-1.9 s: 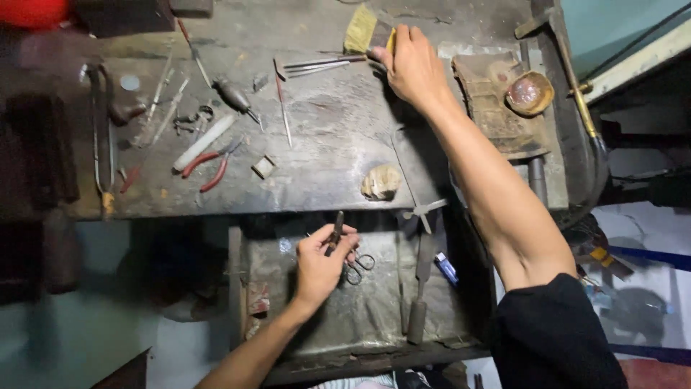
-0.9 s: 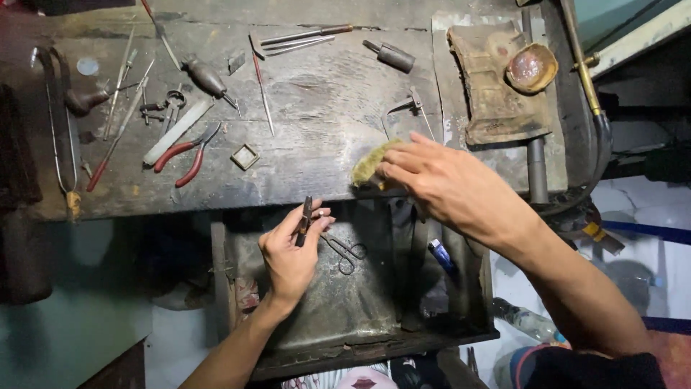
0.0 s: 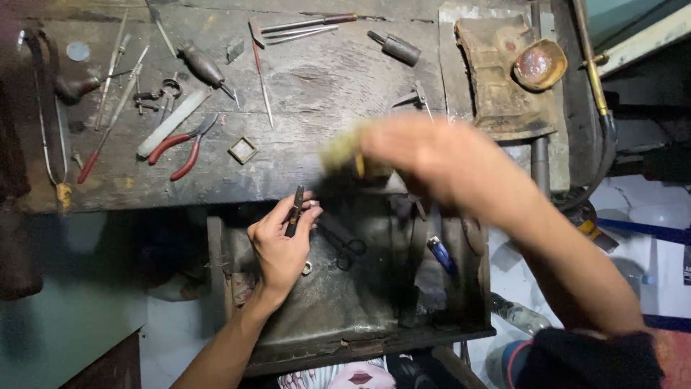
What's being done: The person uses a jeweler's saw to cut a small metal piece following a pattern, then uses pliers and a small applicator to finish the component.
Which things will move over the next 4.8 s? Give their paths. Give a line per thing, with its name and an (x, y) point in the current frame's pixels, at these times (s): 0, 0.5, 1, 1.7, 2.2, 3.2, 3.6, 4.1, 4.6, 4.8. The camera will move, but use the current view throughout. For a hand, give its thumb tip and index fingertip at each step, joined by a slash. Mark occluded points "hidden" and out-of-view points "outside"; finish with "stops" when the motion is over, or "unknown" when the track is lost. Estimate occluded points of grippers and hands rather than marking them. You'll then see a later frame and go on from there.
yellow-handled paintbrush: (354, 155) (351, 126) (326, 162) (458, 183) (485, 82) (346, 200) (319, 153) (284, 117) (312, 199) (305, 181)
dark metal pliers: (295, 211) (292, 212) (284, 210) (288, 211) (289, 212) (273, 207) (259, 205) (258, 208) (240, 213) (242, 211)
jeweler's saw: (416, 108) (416, 108) (416, 108) (421, 146) (414, 113) (435, 75) stops
small silver metal piece: (313, 203) (305, 202) (301, 199) (305, 202) (306, 203) (283, 198) (269, 194) (271, 191) (256, 194) (256, 192)
left hand: (317, 206)/(310, 195) (314, 204)/(307, 195) (306, 199)/(301, 192) (312, 202)/(305, 195) (311, 204)/(304, 198) (297, 194)/(288, 188) (280, 189)/(273, 183) (271, 189)/(273, 183) (263, 189)/(255, 189) (262, 189)/(256, 186)
right hand: (411, 138)/(343, 152) (368, 132)/(364, 129) (346, 187)/(322, 156) (477, 196)/(480, 183) (503, 89)/(493, 77) (353, 225)/(338, 208) (316, 172)/(315, 163) (305, 122)/(291, 125) (339, 195)/(347, 210) (324, 190)/(314, 200)

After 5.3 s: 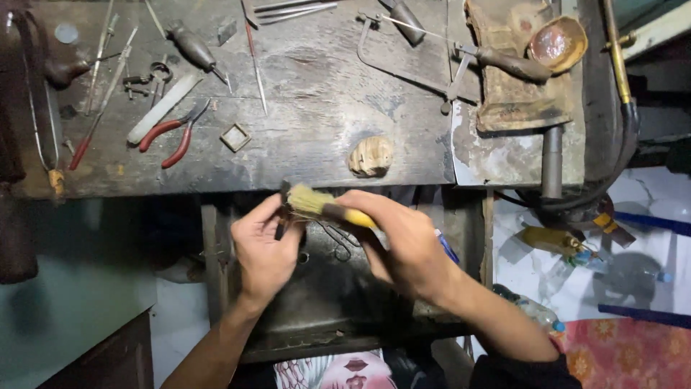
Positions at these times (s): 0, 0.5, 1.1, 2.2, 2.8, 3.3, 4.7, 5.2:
yellow-handled paintbrush: (329, 210) (359, 219) (389, 246) (405, 252) stops
dark metal pliers: (283, 211) (304, 215) (302, 213) (332, 179) (338, 179) (344, 184) (329, 175) (350, 182)
small silver metal piece: hidden hidden (328, 211) (374, 177) (378, 176) (378, 179) (369, 181) (365, 180)
left hand: (308, 207)/(305, 188) (324, 214)/(320, 204) (333, 217)/(326, 211) (367, 183)/(361, 162) (342, 191)/(365, 161) (347, 194)/(367, 164) (338, 181)/(360, 167) (365, 199)/(346, 181)
right hand: (350, 223)/(339, 201) (373, 233)/(363, 215) (393, 256)/(401, 221) (378, 177)/(379, 173) (380, 174)/(380, 172) (380, 177)/(380, 176) (375, 182)/(372, 182) (370, 187)/(366, 183)

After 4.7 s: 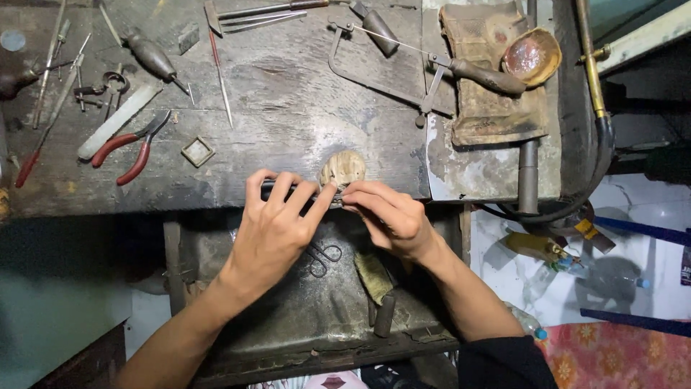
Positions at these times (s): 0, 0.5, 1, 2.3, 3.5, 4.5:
dark metal pliers: (299, 192) (322, 199) (298, 178) (329, 172) (337, 163) (334, 166)
short tool with dark cylindrical handle: (378, 30) (378, 30) (369, 16) (391, 195) (411, 199) (397, 191)
small silver metal piece: (340, 199) (337, 198) (333, 179) (347, 174) (372, 177) (367, 177)
left hand: (309, 199)/(331, 185) (337, 217)/(318, 198) (332, 188)/(296, 185) (321, 170)/(310, 173) (345, 177)/(342, 180) (341, 174)/(339, 179)
right hand: (346, 201)/(343, 201) (341, 206)/(337, 203) (374, 8)/(386, 3) (387, 200)/(372, 181) (388, 193)/(380, 174) (379, 184)/(377, 172)

